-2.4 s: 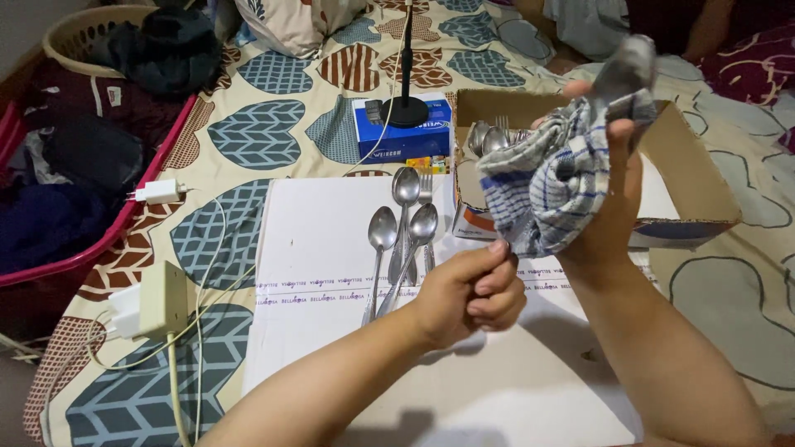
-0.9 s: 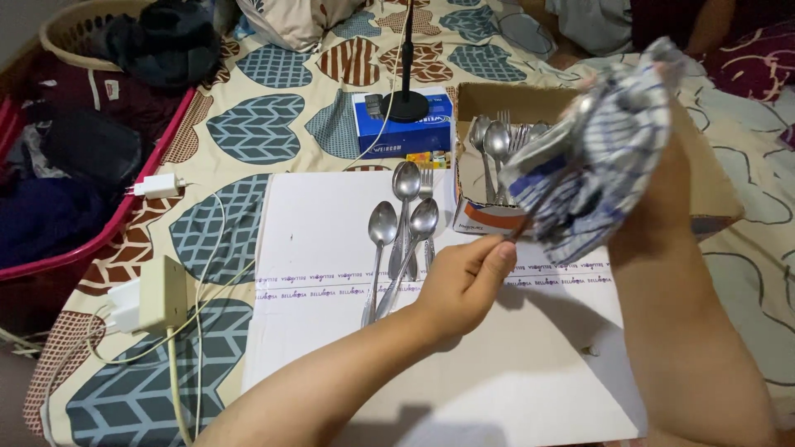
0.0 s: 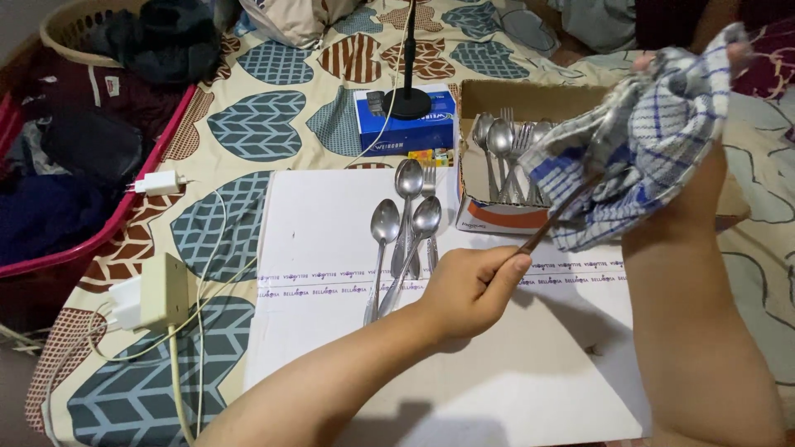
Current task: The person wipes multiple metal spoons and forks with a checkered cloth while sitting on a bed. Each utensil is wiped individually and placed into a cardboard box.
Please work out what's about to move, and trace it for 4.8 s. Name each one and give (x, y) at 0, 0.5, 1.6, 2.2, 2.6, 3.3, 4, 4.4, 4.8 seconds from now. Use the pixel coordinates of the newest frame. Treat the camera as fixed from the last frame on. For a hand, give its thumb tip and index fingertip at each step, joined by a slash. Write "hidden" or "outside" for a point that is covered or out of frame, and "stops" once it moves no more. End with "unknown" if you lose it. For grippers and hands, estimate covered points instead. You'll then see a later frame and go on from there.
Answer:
blue and white checkered cloth: (640, 143) (518, 190) (569, 303) (569, 303) (569, 303) (569, 303) (569, 303) (593, 312) (591, 317)
metal spoon: (571, 199) (524, 165) (513, 188) (598, 91) (528, 126) (524, 154) stops
left hand: (521, 252)/(501, 290) (497, 246)/(492, 284) (491, 246)/(491, 211) (543, 296)/(541, 239) (574, 385)/(593, 354) (576, 382)/(597, 354) (578, 384)/(598, 356) (577, 393)/(605, 374) (392, 249)/(376, 243)
right hand: (624, 94)/(550, 107) (542, 131)/(516, 141) (518, 232)/(523, 206) (574, 98)/(570, 92) (518, 144)/(524, 151) (521, 168)/(531, 154) (541, 119)/(543, 103) (601, 305)/(580, 249) (517, 346)/(516, 290)

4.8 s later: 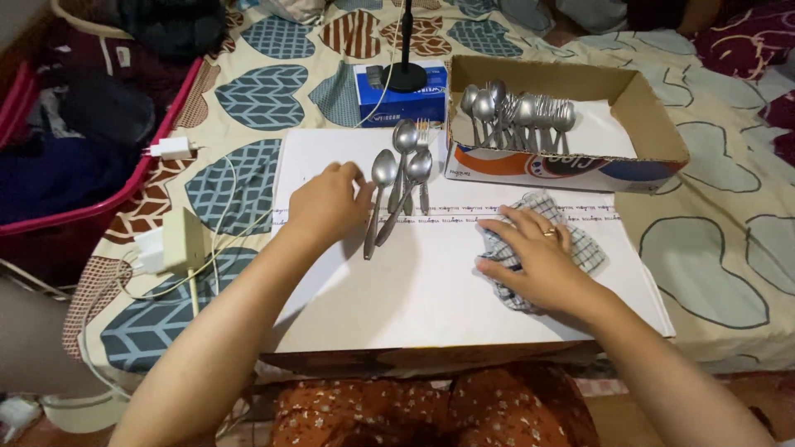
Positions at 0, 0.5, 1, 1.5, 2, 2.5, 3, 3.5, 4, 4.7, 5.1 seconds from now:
blue and white checkered cloth: (543, 248) (534, 247) (530, 243) (518, 247) (518, 38) (426, 86) (499, 57) (463, 107) (469, 111) (511, 69) (474, 110)
metal spoon: (376, 201) (367, 199) (346, 198) (312, 187) (449, 74) (428, 89) (471, 89) (456, 104) (457, 100) (472, 104) (463, 105)
left hand: (374, 189)/(360, 186) (359, 206)/(347, 210) (342, 211)/(325, 212) (317, 193)/(306, 171) (436, 93)/(447, 90) (433, 131)/(449, 130) (448, 118)/(467, 125) (441, 130)/(461, 139) (445, 127)/(461, 146) (456, 129)/(473, 148) (449, 133)/(456, 149)
right hand: (479, 270)/(481, 226) (476, 265)/(486, 221) (484, 262)/(485, 223) (499, 269)/(486, 235) outside/(570, 4) (438, 79)/(433, 90) (486, 26)/(514, 3) (440, 79)/(458, 86) (445, 84)/(461, 87) (482, 43)/(502, 43) (450, 90)/(462, 87)

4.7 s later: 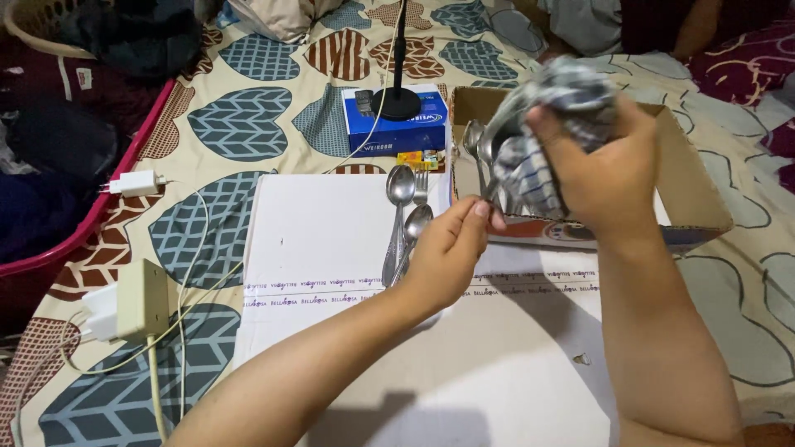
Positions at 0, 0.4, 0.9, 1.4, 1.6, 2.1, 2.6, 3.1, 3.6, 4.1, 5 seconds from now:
blue and white checkered cloth: (547, 134) (500, 177) (499, 180) (560, 132) (531, 151) (487, 188) (513, 156) (536, 142) (540, 140) (511, 182) (532, 144)
metal spoon: (499, 176) (487, 175) (487, 176) (501, 178) (496, 177) (473, 179) (490, 183) (497, 181) (498, 184) (492, 175) (502, 185)
left hand: (480, 207)/(501, 230) (471, 209)/(479, 229) (472, 210)/(478, 230) (485, 210)/(500, 234) (479, 211)/(491, 234) (460, 215)/(482, 231) (474, 211)/(488, 232) (478, 208)/(494, 233) (485, 213)/(498, 232) (482, 221)/(482, 242) (488, 227)/(504, 248)
right hand: (519, 113)/(542, 112) (476, 165)/(488, 156) (473, 169)/(490, 164) (537, 115)/(560, 106) (503, 142)/(523, 125) (460, 168)/(489, 179) (492, 143)/(505, 126) (515, 126)/(536, 109) (518, 126)/(540, 105) (488, 170)/(498, 157) (508, 135)/(519, 123)

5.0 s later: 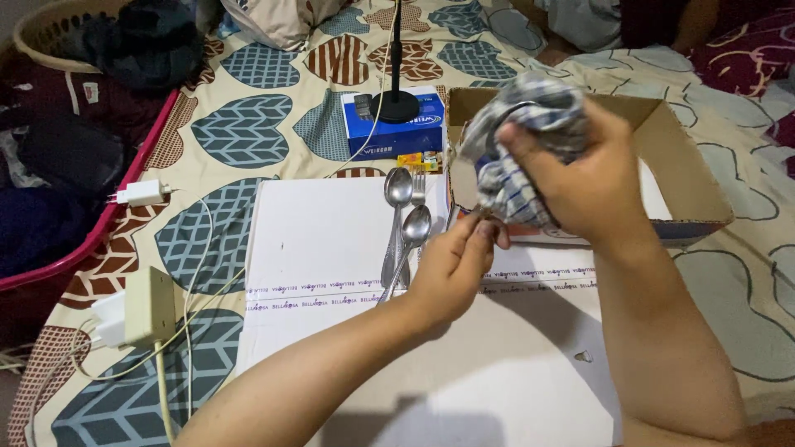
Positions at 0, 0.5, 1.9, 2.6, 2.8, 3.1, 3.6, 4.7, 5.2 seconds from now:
blue and white checkered cloth: (524, 143) (520, 150) (515, 146) (492, 175) (558, 126) (497, 187) (528, 135) (499, 160) (491, 166)
metal spoon: (497, 184) (495, 185) (496, 186) (478, 175) (499, 190) (481, 180) (493, 193) (488, 188) (482, 191)
left hand: (485, 226)/(502, 246) (481, 228)/(487, 254) (485, 227)/(499, 243) (477, 235)/(472, 258) (491, 225)/(512, 244) (483, 232)/(483, 253) (486, 224)/(508, 242) (485, 230)/(483, 254) (477, 229)/(483, 261)
right hand: (500, 135)/(511, 122) (501, 140)/(513, 126) (506, 125)/(515, 122) (466, 173)/(484, 158) (532, 112)/(555, 102) (474, 180)/(488, 167) (525, 114)/(534, 119) (491, 141)/(504, 150) (489, 137)/(504, 159)

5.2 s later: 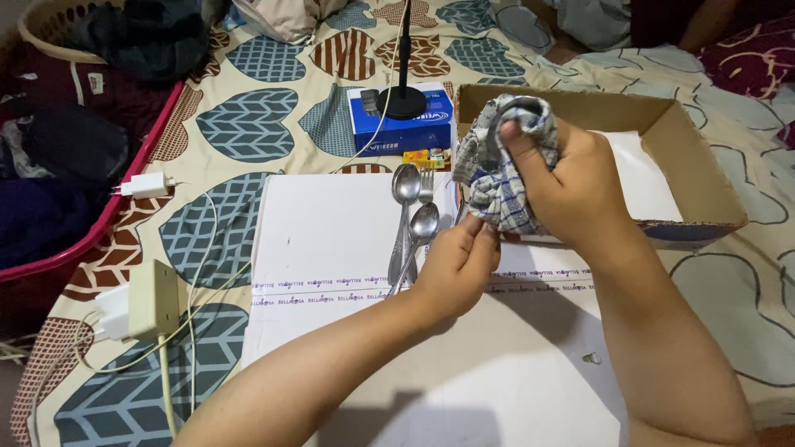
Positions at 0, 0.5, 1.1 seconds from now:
blue and white checkered cloth: (503, 161) (564, 133) (521, 161)
metal spoon: (493, 186) (510, 187) (523, 142)
left hand: (486, 226)/(492, 258) (500, 222)/(512, 249) (475, 210)/(488, 244)
right hand: (503, 132)/(516, 154) (533, 116)/(560, 120) (501, 138)/(510, 148)

